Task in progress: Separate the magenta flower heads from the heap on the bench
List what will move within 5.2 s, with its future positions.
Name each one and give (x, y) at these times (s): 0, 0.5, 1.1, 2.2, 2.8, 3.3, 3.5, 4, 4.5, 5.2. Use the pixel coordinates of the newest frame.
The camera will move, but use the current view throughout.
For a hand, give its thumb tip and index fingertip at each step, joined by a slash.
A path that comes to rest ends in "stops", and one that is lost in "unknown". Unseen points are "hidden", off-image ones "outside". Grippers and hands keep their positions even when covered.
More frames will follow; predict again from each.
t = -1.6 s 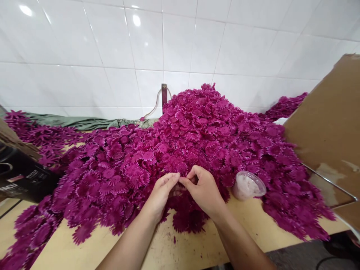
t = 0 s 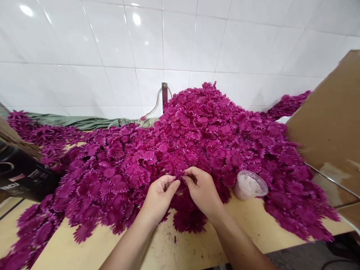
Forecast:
stack of magenta fabric flower heads: (180, 178) (175, 180) (179, 181) (205, 179) (181, 177) (181, 178) (181, 183) (179, 196) (170, 182) (176, 170)
single magenta flower head: hidden hidden hidden hidden hidden hidden (189, 169) (210, 150) hidden hidden
left hand: (184, 181)/(179, 185) (177, 179)/(173, 184) (179, 182)/(177, 184) (159, 175)/(155, 176) (183, 176)/(179, 180) (187, 180)/(182, 185) (184, 179)/(180, 185) (180, 186)/(175, 196) (174, 179)/(172, 185) (180, 172)/(180, 173)
right hand: (186, 176)/(180, 177) (177, 181)/(180, 180) (184, 179)/(190, 190) (204, 174)/(204, 184) (190, 169)/(192, 157) (185, 174)/(184, 178) (191, 165)/(188, 174) (208, 145)/(206, 151) (190, 157)/(193, 163) (182, 167)/(179, 167)

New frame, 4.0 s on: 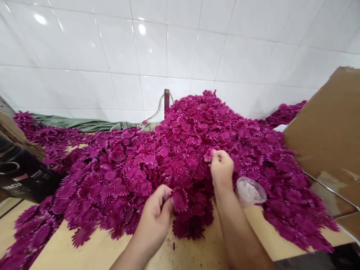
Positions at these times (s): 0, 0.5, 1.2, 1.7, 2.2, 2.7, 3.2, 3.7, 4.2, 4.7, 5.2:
stack of magenta fabric flower heads: (179, 200) (171, 186) (176, 174) (165, 175) (177, 180) (189, 185) (180, 170) (182, 179) (182, 178) (180, 174) (170, 178)
left hand: (180, 190)/(175, 200) (175, 182)/(172, 189) (180, 176)/(180, 177) (164, 167)/(162, 173) (178, 183)/(181, 173) (194, 187)/(193, 182) (183, 175)/(181, 177) (183, 181)/(179, 187) (184, 173)/(176, 186) (182, 177)/(175, 186) (175, 175)/(165, 188)
right hand: (208, 150)/(206, 156) (190, 162)/(193, 168) (182, 171)/(180, 171) (192, 172)/(192, 164) (181, 179)/(179, 180) (192, 175)/(206, 188) (216, 167)/(220, 173) (182, 183)/(181, 178) (179, 183)/(177, 177) (188, 162)/(189, 164) (174, 179)/(174, 179)

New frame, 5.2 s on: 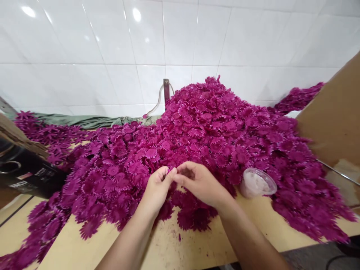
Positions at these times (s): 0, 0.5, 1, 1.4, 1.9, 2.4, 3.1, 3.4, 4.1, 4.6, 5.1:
stack of magenta fabric flower heads: (172, 172) (179, 176) (172, 177) (178, 174) (173, 179) (175, 174) (173, 179) (177, 178) (169, 177) (171, 175) (167, 177)
left hand: (177, 169)/(168, 183) (179, 177)/(170, 188) (175, 170)/(168, 186) (177, 175)/(170, 187) (172, 170)/(167, 188) (177, 173)/(169, 188) (177, 173)/(168, 186) (179, 174)/(169, 189) (174, 175)/(165, 185) (176, 178)/(169, 185) (169, 176)/(158, 187)
right hand: (176, 173)/(177, 174) (205, 144)/(208, 146) (170, 181)/(174, 180) (199, 146)/(199, 148) (173, 180)/(174, 182) (187, 161)/(189, 164) (177, 178)/(180, 177) (179, 176)/(185, 178) (183, 163)/(183, 163) (179, 166)/(182, 172) (191, 154)/(191, 152)

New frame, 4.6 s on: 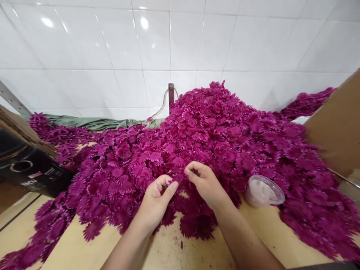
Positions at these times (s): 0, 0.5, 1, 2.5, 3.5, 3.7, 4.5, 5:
stack of magenta fabric flower heads: (175, 180) (171, 181) (178, 181) (171, 182) (174, 186) (173, 189) (174, 177) (182, 174)
left hand: (181, 182)/(173, 189) (173, 180)/(162, 191) (180, 181)/(170, 193) (175, 181)/(174, 184) (177, 178)/(164, 191) (175, 177)/(168, 194) (178, 175)/(171, 184) (182, 169)/(172, 186)
right hand: (183, 171)/(187, 177) (196, 159)/(195, 157) (189, 169)/(190, 173) (196, 157)/(196, 162) (181, 176)/(181, 180) (170, 194)/(173, 199) (180, 175)/(181, 173) (182, 171)/(185, 178)

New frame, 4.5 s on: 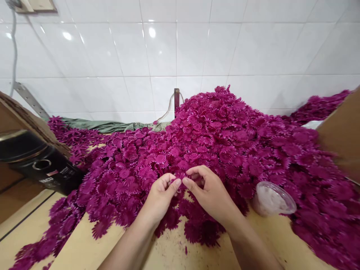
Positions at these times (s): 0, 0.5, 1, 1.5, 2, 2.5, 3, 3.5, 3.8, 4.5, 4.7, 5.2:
stack of magenta fabric flower heads: (180, 181) (188, 178) hidden hidden hidden hidden hidden hidden hidden hidden hidden hidden
stuck-together magenta flower heads: hidden hidden hidden hidden (123, 142) (171, 158) (276, 191) (278, 189) (202, 176) (181, 170) (179, 170) (171, 167)
left hand: (184, 179)/(177, 188) (188, 173)/(178, 189) (175, 152)/(180, 152) (133, 157)/(136, 155) (117, 139)/(122, 140) (168, 155)/(171, 158) (194, 181)/(197, 185) (197, 188)/(201, 193) (206, 179)/(205, 183) (179, 174)/(183, 173) (177, 171)/(180, 175) (175, 167)/(177, 169)
right hand: (186, 179)/(186, 177) (188, 175)/(191, 182) (215, 162)/(212, 156) (202, 176)/(199, 174) (195, 182)/(192, 180) (175, 171)/(176, 168) (283, 193)/(281, 197) (277, 182)/(285, 191) (206, 176)/(201, 172) (186, 165)/(185, 169) (183, 159)/(184, 169) (173, 164)/(173, 164)

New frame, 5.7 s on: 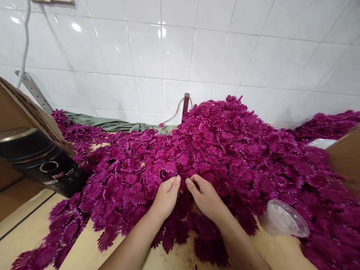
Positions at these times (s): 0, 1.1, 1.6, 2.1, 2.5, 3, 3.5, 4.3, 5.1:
stuck-together magenta flower heads: (183, 184) (183, 190) (179, 192) (189, 184) (185, 182) (189, 183) (190, 185) (191, 186) (185, 187)
left hand: (183, 176)/(178, 191) (187, 180)/(186, 168) (169, 165)/(184, 160) (184, 158)/(199, 155) (180, 155)/(197, 152) (182, 158)/(199, 155) (181, 159)/(197, 156) (192, 186)/(191, 183) (187, 182)/(182, 191)
right hand: (186, 181)/(192, 191) (191, 174)/(192, 161) (177, 186)/(175, 168) (189, 172)/(191, 151) (186, 175)/(188, 152) (192, 175)/(189, 156) (192, 179)/(191, 157) (199, 169)/(192, 169) (186, 190)/(184, 184)

